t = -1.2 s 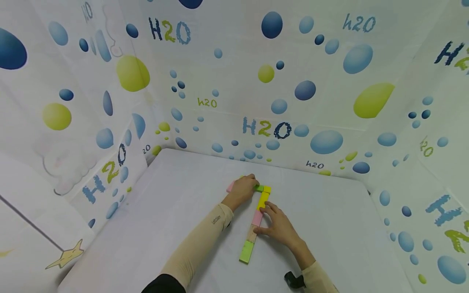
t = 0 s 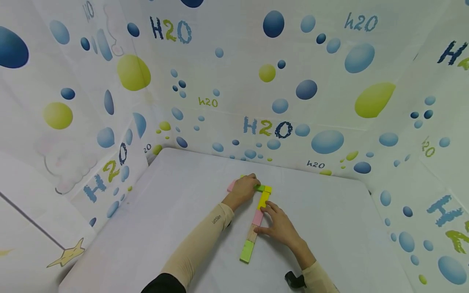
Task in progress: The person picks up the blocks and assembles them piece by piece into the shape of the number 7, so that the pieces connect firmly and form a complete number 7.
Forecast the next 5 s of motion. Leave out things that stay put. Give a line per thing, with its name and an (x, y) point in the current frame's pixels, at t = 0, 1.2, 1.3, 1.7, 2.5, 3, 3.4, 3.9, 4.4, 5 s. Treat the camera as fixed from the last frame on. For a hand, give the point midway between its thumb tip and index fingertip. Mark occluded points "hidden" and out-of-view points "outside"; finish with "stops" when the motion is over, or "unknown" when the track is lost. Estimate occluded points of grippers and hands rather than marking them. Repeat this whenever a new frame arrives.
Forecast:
pink rectangular block: (232, 186) (236, 184) (236, 184) (236, 184) (238, 185) (240, 186) (242, 186) stops
left hand: (252, 186) (232, 183) (231, 183) (228, 184) (233, 184) (234, 185) (236, 183) stops

